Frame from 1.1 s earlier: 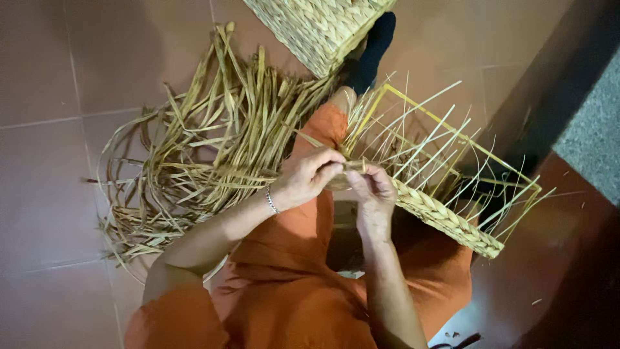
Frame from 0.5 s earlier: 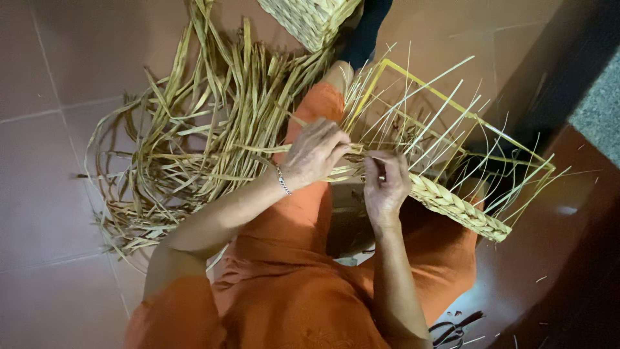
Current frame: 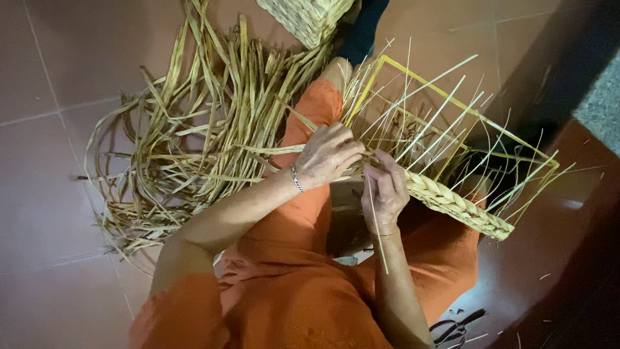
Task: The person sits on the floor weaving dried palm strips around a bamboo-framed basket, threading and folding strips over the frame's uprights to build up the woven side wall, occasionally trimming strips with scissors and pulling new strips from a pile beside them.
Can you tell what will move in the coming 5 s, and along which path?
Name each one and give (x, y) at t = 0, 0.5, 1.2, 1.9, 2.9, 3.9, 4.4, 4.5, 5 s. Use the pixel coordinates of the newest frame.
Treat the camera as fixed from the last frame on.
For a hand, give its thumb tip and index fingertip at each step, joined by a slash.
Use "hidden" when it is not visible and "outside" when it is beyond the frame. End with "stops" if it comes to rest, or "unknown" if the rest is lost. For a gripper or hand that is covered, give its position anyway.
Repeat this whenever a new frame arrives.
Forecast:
dried palm strip: (283, 149) (283, 148) (270, 131) (353, 84) (313, 148) (306, 135) (348, 76) (369, 73) (370, 57)
left hand: (357, 160)/(358, 151) (344, 157)/(354, 147) (324, 136)/(324, 129) (379, 117)/(379, 113) (328, 134)/(326, 133) (304, 145)/(299, 141) (338, 107)/(345, 98) (352, 123)/(357, 118) (356, 105)/(371, 93)
right hand: (368, 168)/(369, 169) (375, 148)/(386, 138) (361, 161)/(361, 146) (369, 151)/(369, 147) (361, 140)/(361, 134) (357, 141)/(351, 131) (356, 136)/(359, 132) (366, 131)/(367, 128) (351, 126)/(353, 124)

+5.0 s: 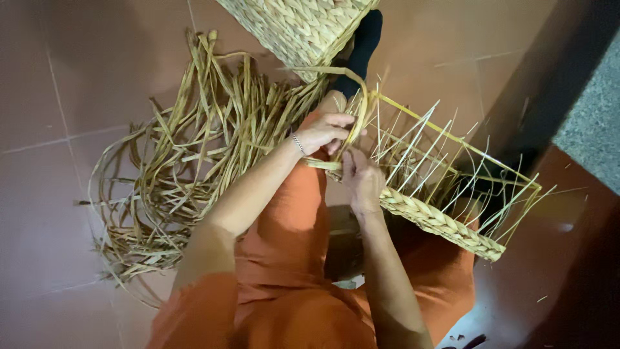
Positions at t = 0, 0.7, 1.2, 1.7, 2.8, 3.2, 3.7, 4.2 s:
partly woven basket with yellow frame: (438, 176) (435, 177) (426, 180) (418, 177) (436, 180) stops
dried palm strip: (361, 92) (329, 116) (318, 120) (286, 123) (303, 145) stops
black scissors: (471, 344) (471, 344) (471, 344) outside (528, 330) (394, 242) (370, 216) (366, 213)
left hand: (349, 135)/(363, 123) (308, 125)/(312, 125) (286, 120)/(289, 130) (240, 113)/(248, 121) (317, 171)/(317, 177) (333, 188)/(329, 186) (337, 191)/(333, 186) (327, 191)/(324, 189)
right hand: (345, 154)/(347, 151) (421, 195)/(416, 187) (497, 322)/(487, 317) outside (498, 327)/(491, 311) (382, 248)/(357, 234) (371, 219)/(333, 214) (346, 219)/(341, 208)

